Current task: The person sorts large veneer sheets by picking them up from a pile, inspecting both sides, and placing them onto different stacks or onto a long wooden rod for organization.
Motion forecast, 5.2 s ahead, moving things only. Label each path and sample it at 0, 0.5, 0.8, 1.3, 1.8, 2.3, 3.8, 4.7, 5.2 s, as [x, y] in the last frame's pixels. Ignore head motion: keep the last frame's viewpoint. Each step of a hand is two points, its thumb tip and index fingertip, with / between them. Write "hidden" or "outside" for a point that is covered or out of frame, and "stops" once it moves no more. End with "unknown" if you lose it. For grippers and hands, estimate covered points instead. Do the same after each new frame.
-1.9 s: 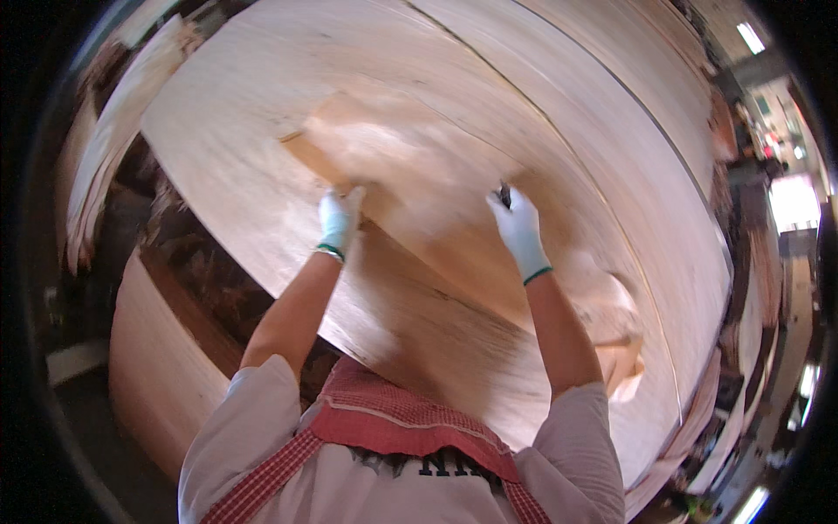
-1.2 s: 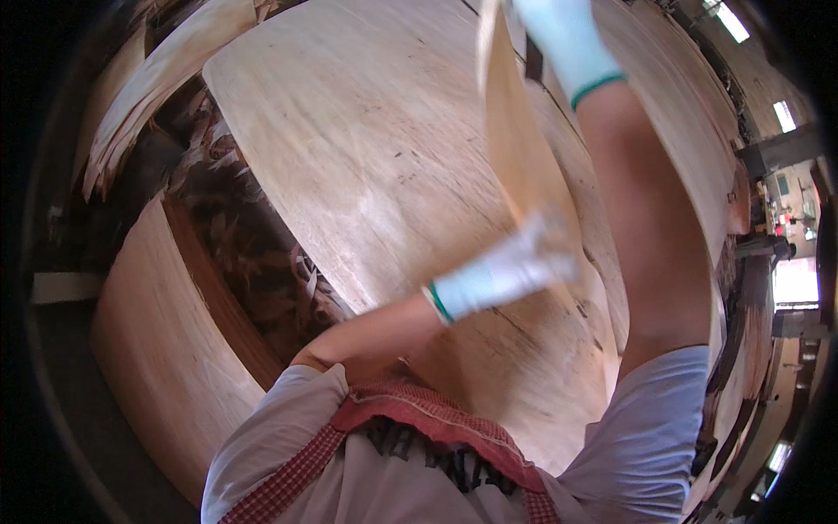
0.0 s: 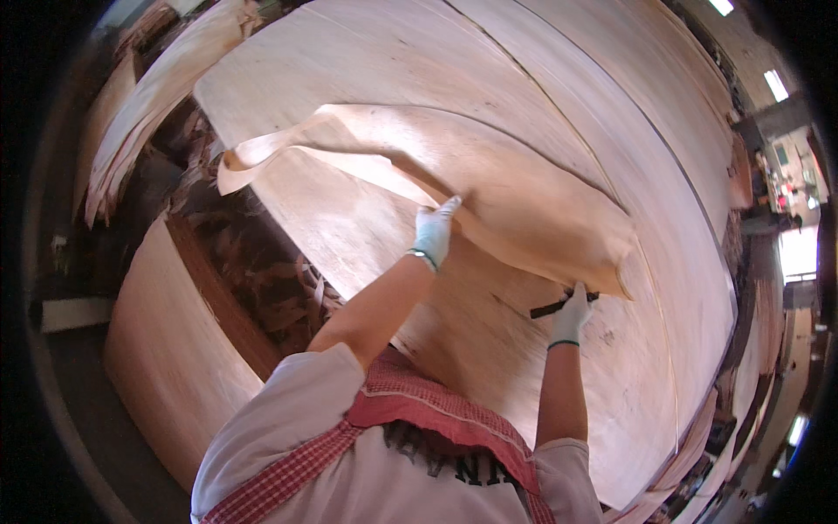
veneer patch piece: [491, 196] [501, 222] [468, 218] [468, 206] [475, 212] [491, 230] stops
black utility knife: [560, 305] [552, 343] [565, 323] [546, 283] [547, 287] [424, 154] [558, 277] [518, 169] [602, 258]
left hand: [456, 200]/[445, 206] [454, 234]/[452, 234] [388, 176]/[388, 189] [374, 104]/[355, 99] [440, 173]/[429, 147] [391, 135]/[388, 118] [433, 155]/[434, 140] [460, 155]/[456, 135] [570, 232]/[573, 213]
right hand: [579, 282]/[583, 281] [579, 316]/[579, 319] [580, 290]/[578, 293] [546, 256]/[552, 264] [545, 256]/[545, 265] [427, 162]/[434, 164] [556, 274]/[562, 272] [525, 176]/[532, 175] [602, 261]/[606, 262]

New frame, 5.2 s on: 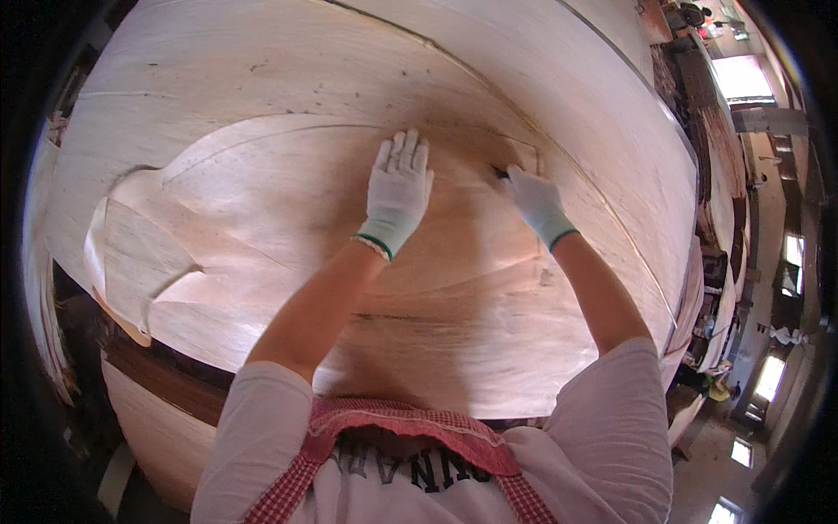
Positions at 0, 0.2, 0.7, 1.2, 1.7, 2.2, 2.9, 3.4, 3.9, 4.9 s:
black utility knife: [503, 174] [522, 200] [534, 282] [551, 152] [574, 226] [385, 226] [384, 215] [354, 208] [381, 212] hidden
thin veneer trimmings: hidden hidden hidden [395, 115] [300, 146] [65, 330] [133, 372] [161, 392] [140, 436] hidden
left hand: [434, 170]/[428, 141] [504, 209]/[503, 181] [520, 244]/[522, 216] [525, 247]/[528, 218] [520, 218]/[516, 181] [60, 389]/[54, 381] [230, 317]/[222, 293] [171, 437]/[169, 437] [74, 244]/[75, 198] unknown
right hand: [503, 178]/[510, 176] [526, 207]/[533, 203] [533, 289]/[540, 290] [534, 165]/[542, 161] [554, 209]/[561, 208] [381, 231]/[393, 222] [382, 223]/[392, 209] [364, 218]/[370, 206] [379, 227]/[389, 213] unknown

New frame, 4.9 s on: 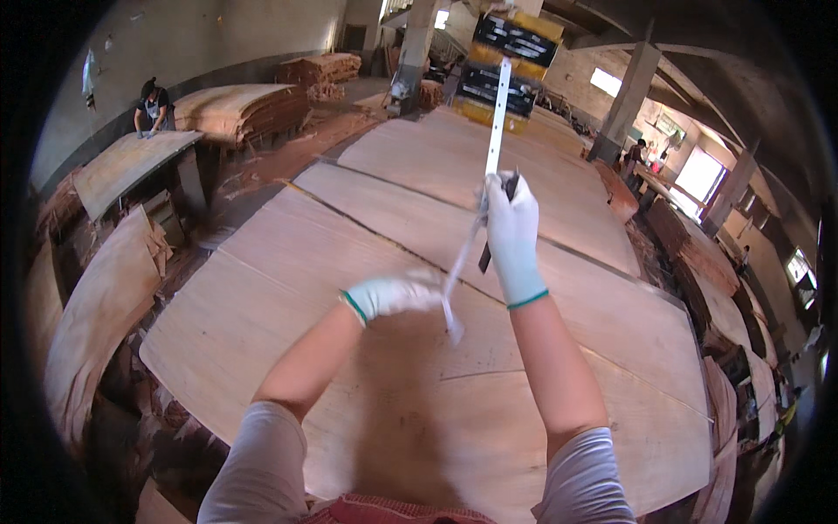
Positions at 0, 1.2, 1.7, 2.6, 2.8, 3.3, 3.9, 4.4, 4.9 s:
black utility knife: [498, 223] [489, 415] [426, 472] [502, 470] [543, 482] [604, 454] [609, 421] [605, 444] [530, 372]
white tape strip: [471, 242] [463, 385] [405, 424] [499, 462] [546, 454] [606, 450] [608, 423] [605, 430] [534, 373]
left hand: [433, 270]/[443, 274] [453, 347]/[460, 343] [398, 389]/[394, 386] [508, 436]/[508, 410] [519, 449]/[525, 426] [546, 440]/[549, 433] [596, 421]/[605, 413] [556, 411]/[559, 389] [516, 382]/[525, 369]
right hand: [492, 177]/[489, 186] [468, 391]/[462, 379] [413, 450]/[413, 456] [498, 463]/[503, 467] [537, 458]/[534, 467] [597, 450]/[596, 454] [601, 422]/[605, 427] [599, 431]/[598, 433] [526, 376]/[531, 377]

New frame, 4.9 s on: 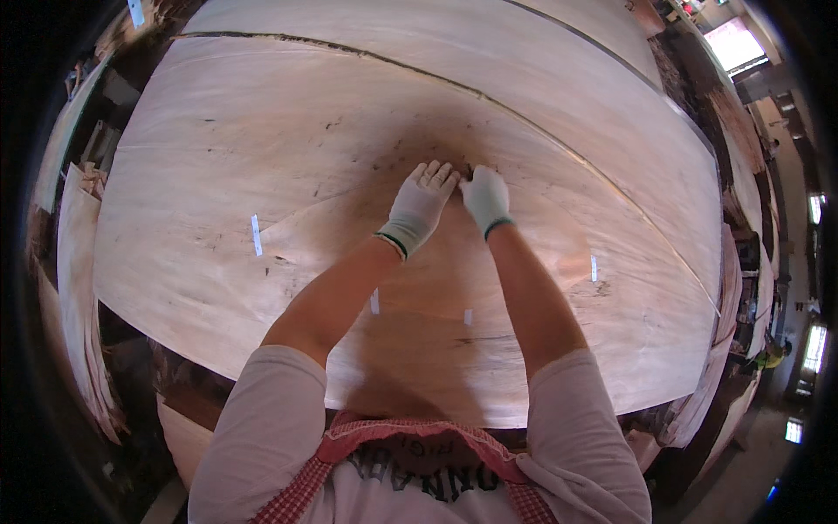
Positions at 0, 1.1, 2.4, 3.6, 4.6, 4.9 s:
large veneer sheet: [419, 177] [419, 177] [419, 177] [388, 173] [431, 243] [397, 292]
veneer patch piece: [432, 255] [432, 255] [432, 255] [420, 259] [454, 317] [438, 331]
black utility knife: [469, 176] [531, 234] [528, 446] [449, 451] [393, 418] [376, 406]
white tape strip: [460, 181] [505, 193] hidden hidden hidden hidden
oval veneer offcut: hidden hidden hidden hidden [314, 351] [293, 372]
left hand: [440, 193]/[454, 172] [478, 189]/[493, 171] [190, 290]/[179, 283] [102, 293]/[105, 268] unknown
right hand: [460, 183]/[472, 183] [522, 199]/[527, 208] [543, 431]/[542, 430] [440, 439]/[437, 430] [396, 357]/[401, 340] [383, 413]/[387, 402]

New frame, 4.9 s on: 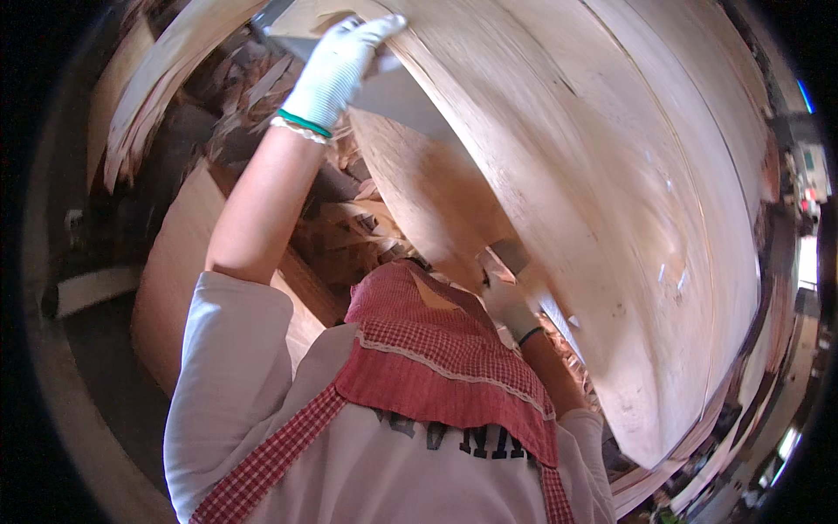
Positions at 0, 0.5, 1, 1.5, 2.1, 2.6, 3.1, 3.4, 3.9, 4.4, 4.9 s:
large veneer sheet: [615, 183] [595, 158] [548, 71] [502, 17] outside outside outside outside outside outside outside
veneer patch piece: [642, 216] [598, 189] [569, 140] hidden hidden hidden hidden hidden hidden hidden hidden
black utility knife: [487, 280] [442, 293] [361, 60] hidden hidden hidden outside outside outside outside outside
long bamboo rod: [681, 144] [681, 144] [681, 144] [681, 144] [681, 144] [681, 144] [681, 144] [681, 144] outside outside outside
left hand: [401, 25]/[387, 27] [287, 173]/[295, 167] [220, 224]/[227, 225] [188, 136]/[190, 135] [194, 87]/[195, 87] outside outside outside outside outside outside
right hand: [493, 289]/[498, 283] [440, 300]/[450, 294] [349, 63]/[356, 69] [286, 23]/[293, 10] [272, 26]/[278, 31] outside outside outside outside outside outside

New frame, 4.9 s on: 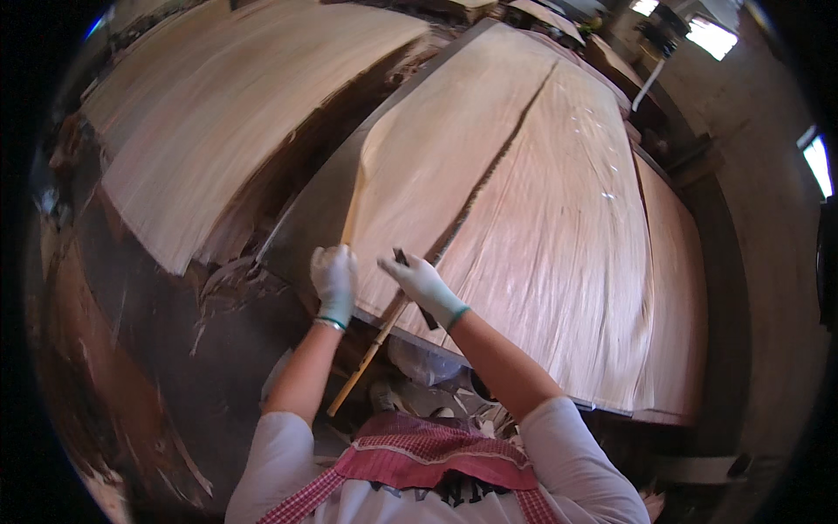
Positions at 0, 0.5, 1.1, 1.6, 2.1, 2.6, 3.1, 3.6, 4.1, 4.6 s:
large veneer sheet: [517, 203] [543, 204] [557, 212] [591, 259] [635, 289] [666, 288] [683, 328] [674, 332] [672, 347] [672, 349]
black utility knife: [415, 288] [533, 330] [489, 337] [551, 362] [694, 386] [722, 404] [728, 403] [717, 405] [714, 411] [708, 410]
long bamboo rod: [465, 210] [420, 343] [393, 334] [583, 408] [663, 427] [716, 401] [724, 397] [716, 388] [713, 396] hidden
left hand: [346, 257]/[342, 254] [403, 387]/[406, 392] [390, 342]/[384, 350] [526, 415]/[515, 414] [628, 433]/[619, 424] [656, 394]/[652, 393] [642, 375]/[640, 366] [641, 376]/[636, 371] [653, 387]/[648, 383] [647, 400]/[641, 399]
right hand: [381, 265]/[392, 275] [523, 307]/[521, 309] [472, 338]/[475, 347] [554, 355]/[554, 355] [691, 380]/[686, 383] [719, 399]/[716, 400] [726, 400]/[723, 400] [715, 404]/[713, 403] [712, 409]/[711, 409] [707, 409]/[708, 407]

